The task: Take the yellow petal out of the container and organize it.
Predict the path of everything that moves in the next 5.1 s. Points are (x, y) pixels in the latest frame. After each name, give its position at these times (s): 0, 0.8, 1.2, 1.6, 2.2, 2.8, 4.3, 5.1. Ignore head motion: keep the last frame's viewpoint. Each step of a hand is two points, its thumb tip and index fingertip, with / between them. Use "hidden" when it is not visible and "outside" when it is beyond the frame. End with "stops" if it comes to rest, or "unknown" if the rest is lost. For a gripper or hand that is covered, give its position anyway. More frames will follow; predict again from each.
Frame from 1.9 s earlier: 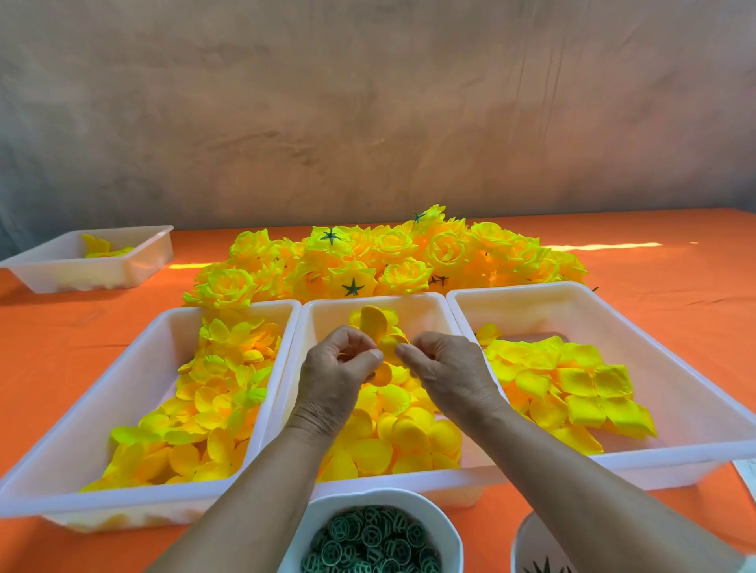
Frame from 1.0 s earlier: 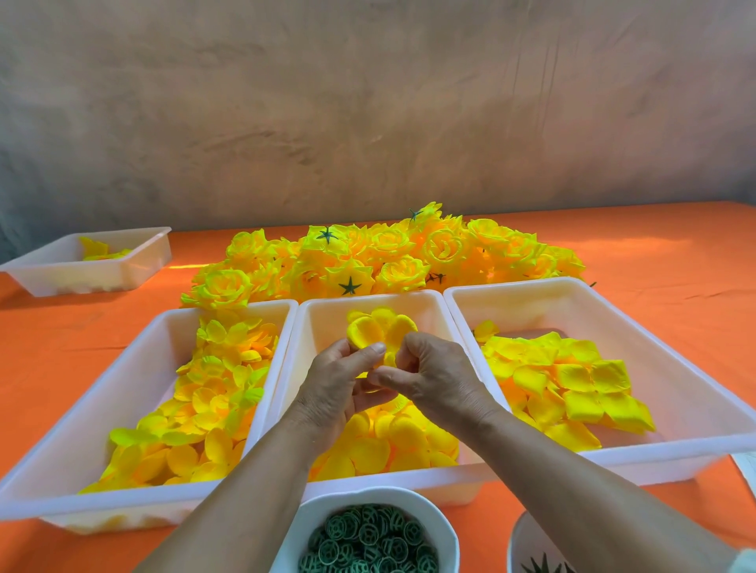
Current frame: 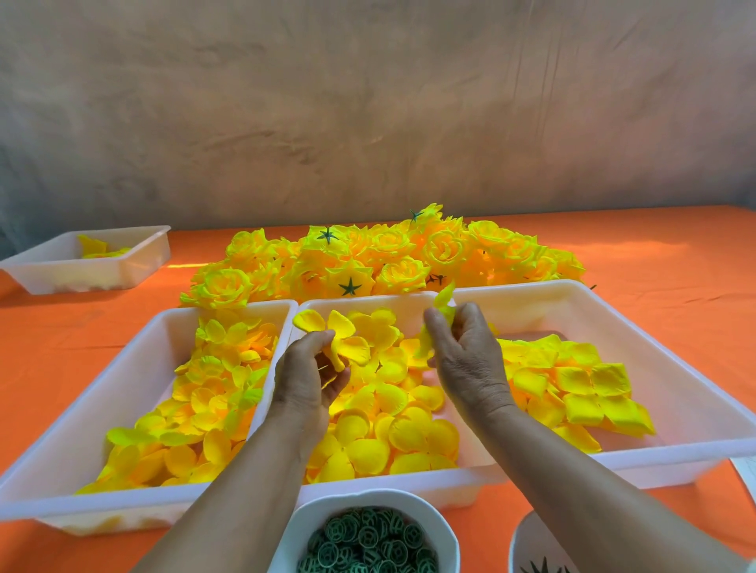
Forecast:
stack of round yellow petals: (333, 337) (357, 337) (366, 335) (363, 339) (334, 335) (366, 341) (385, 342) (390, 355)
left hand: (333, 332)/(336, 339) (372, 333)/(371, 333) (374, 339)/(379, 332) (362, 360)/(359, 359) (330, 347)/(334, 344) (363, 345)/(371, 331) (385, 348)/(386, 347) (375, 359)/(390, 342)
right hand: (427, 307)/(436, 325) (378, 354)/(377, 352) (382, 355)/(395, 361) (370, 366)/(394, 373) (437, 305)/(436, 319) (370, 371)/(378, 334) (371, 358)/(405, 367) (375, 357)/(406, 359)

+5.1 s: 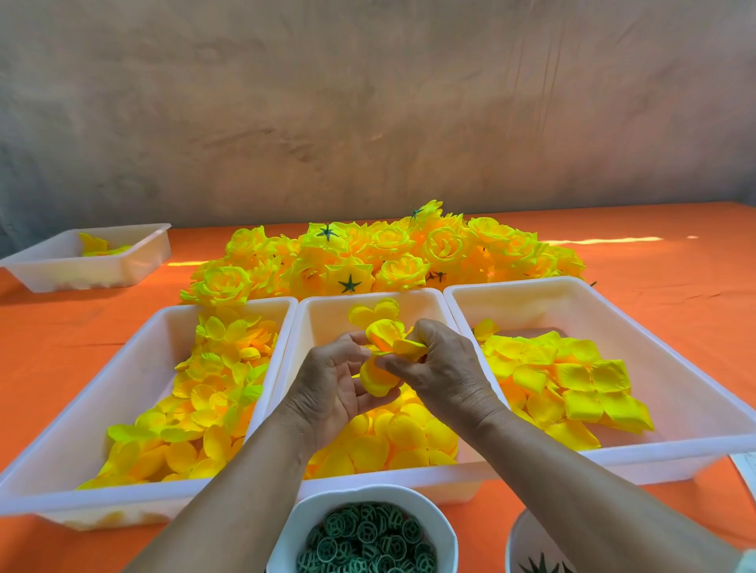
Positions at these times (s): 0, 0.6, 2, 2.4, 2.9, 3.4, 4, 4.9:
stack of round yellow petals: (389, 352) (379, 364) (339, 342) (336, 331) (355, 336) (378, 349) (371, 347) (357, 339)
left hand: (375, 355)/(389, 339) (375, 329)/(379, 333) (339, 345)/(331, 334) (334, 331)/(327, 325) (356, 332)/(352, 323) (396, 362)/(388, 334) (369, 361)/(373, 341) (357, 351)/(356, 331)
right hand: (374, 354)/(405, 355) (392, 330)/(394, 359) (428, 306)/(444, 320) (418, 309)/(432, 328) (388, 332)/(394, 310) (381, 362)/(395, 340) (389, 339)/(396, 362) (388, 344)/(393, 310)

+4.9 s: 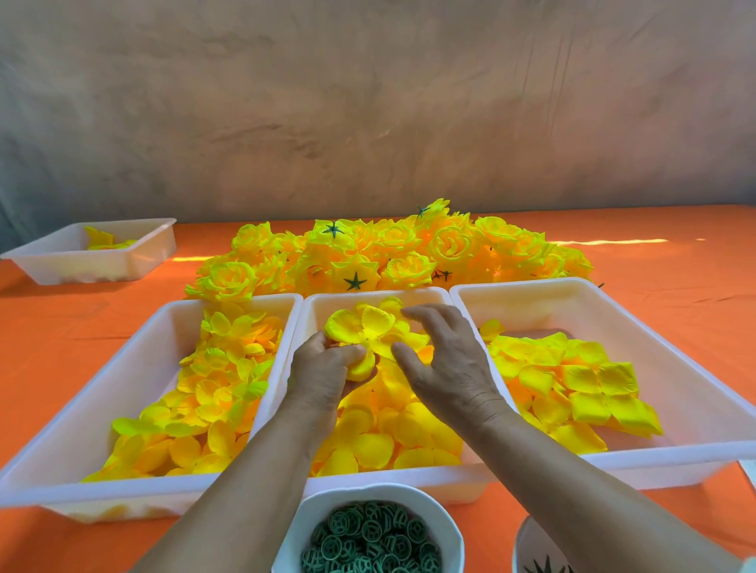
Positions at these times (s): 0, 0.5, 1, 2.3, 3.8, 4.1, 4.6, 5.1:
stack of round yellow petals: (363, 337) (377, 333) (391, 341) (349, 330) (380, 348) (379, 345) (340, 321) (380, 329)
left hand: (362, 349)/(362, 328) (358, 347)/(382, 332) (380, 339)/(390, 334) (346, 332)/(339, 316) (379, 353)/(383, 348) (373, 340)/(378, 346) (330, 318)/(340, 319) (366, 320)/(392, 331)
right hand: (394, 342)/(400, 308) (384, 353)/(376, 343) (375, 359)/(409, 357) (379, 361)/(388, 322) (378, 347)/(412, 367) (406, 336)/(435, 361) (386, 336)/(421, 346) (385, 354)/(380, 342)

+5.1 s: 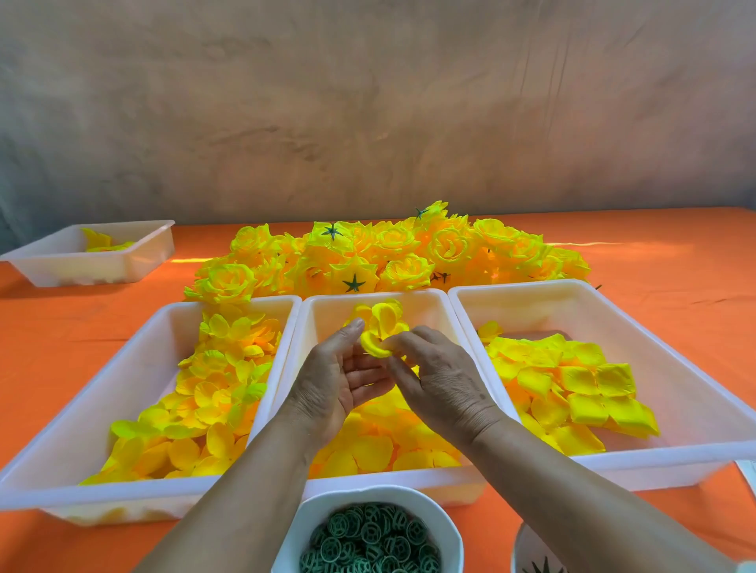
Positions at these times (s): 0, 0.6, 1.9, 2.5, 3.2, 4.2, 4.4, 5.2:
stack of round yellow petals: (379, 331) (397, 336) (347, 322) (348, 324) (396, 330) (433, 304) (423, 326) (398, 344)
left hand: (366, 323)/(391, 333) (389, 342)/(396, 348) (332, 322)/(324, 321) (333, 327)/(330, 328) (373, 337)/(377, 337) (344, 323)/(310, 313) (339, 321)/(311, 311) (384, 344)/(389, 347)
right hand: (384, 357)/(380, 344) (385, 356)/(415, 356) (398, 344)/(421, 315) (404, 340)/(410, 337) (393, 353)/(412, 354) (446, 302)/(438, 318) (419, 319)/(421, 335) (371, 359)/(406, 360)

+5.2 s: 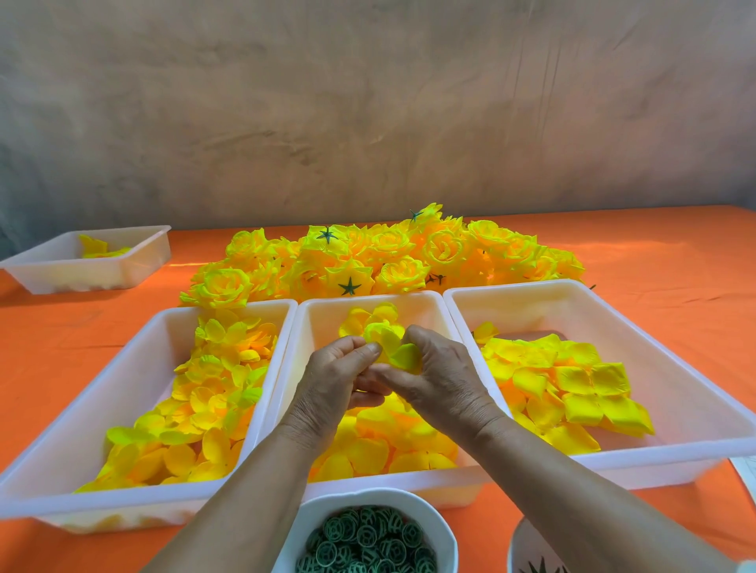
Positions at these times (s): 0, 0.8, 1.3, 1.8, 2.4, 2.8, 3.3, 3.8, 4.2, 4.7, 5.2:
stack of round yellow petals: (392, 346) (351, 337) (382, 354) hidden hidden hidden hidden hidden hidden hidden hidden
stack of curled-edge yellow petals: (600, 396) (600, 396) (600, 396) (600, 396) hidden hidden hidden (566, 326) (526, 334) (525, 353) (509, 334)
left hand: (378, 347)/(384, 349) (324, 327)/(330, 325) (290, 311)/(289, 315) (285, 341)/(277, 334) (500, 376)/(507, 356) (531, 387)/(554, 368) (530, 422)/(521, 387) (536, 357)/(521, 337) (522, 319)/(505, 312) (525, 337)/(516, 327) (498, 321)/(489, 313)
right hand: (365, 362)/(400, 362) (386, 384)/(371, 331) (375, 359)/(391, 360) (404, 388)/(363, 391) (605, 382)/(570, 379) (594, 429)/(575, 380) (569, 402)/(561, 387) (583, 311)/(568, 321) (536, 315)/(529, 331) (528, 307)/(537, 336) (533, 297)/(520, 326)

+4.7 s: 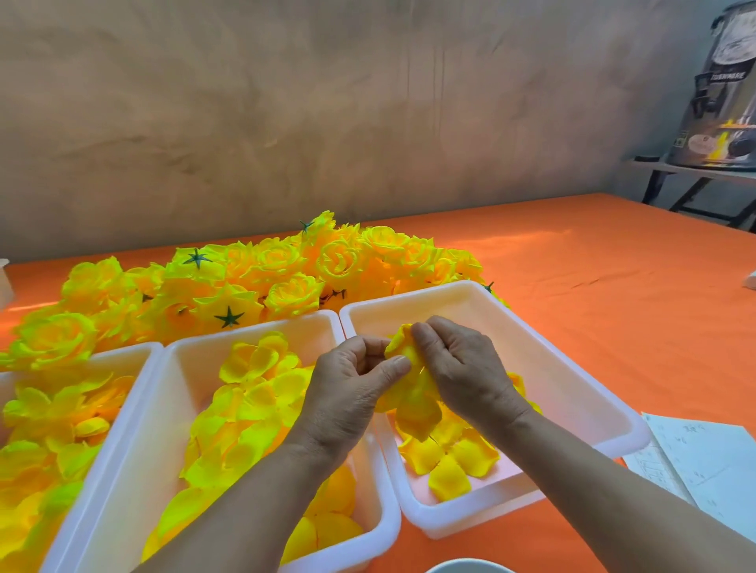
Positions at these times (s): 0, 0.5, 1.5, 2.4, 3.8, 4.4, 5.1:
stack of curled-edge yellow petals: (410, 380) (393, 360) (382, 363) (367, 341) (416, 324) (408, 338) (413, 339)
left hand: (411, 360)/(403, 349) (380, 346)/(376, 335) (408, 357)/(380, 341) (394, 357)/(366, 329) (404, 366)/(377, 332) (403, 355)/(397, 357) (399, 365)/(394, 368)
right hand: (413, 325)/(423, 357) (416, 313)/(408, 346) (402, 335)/(406, 346) (393, 357)/(402, 352) (408, 332)/(403, 320) (401, 352)/(417, 346) (405, 350)/(408, 340)

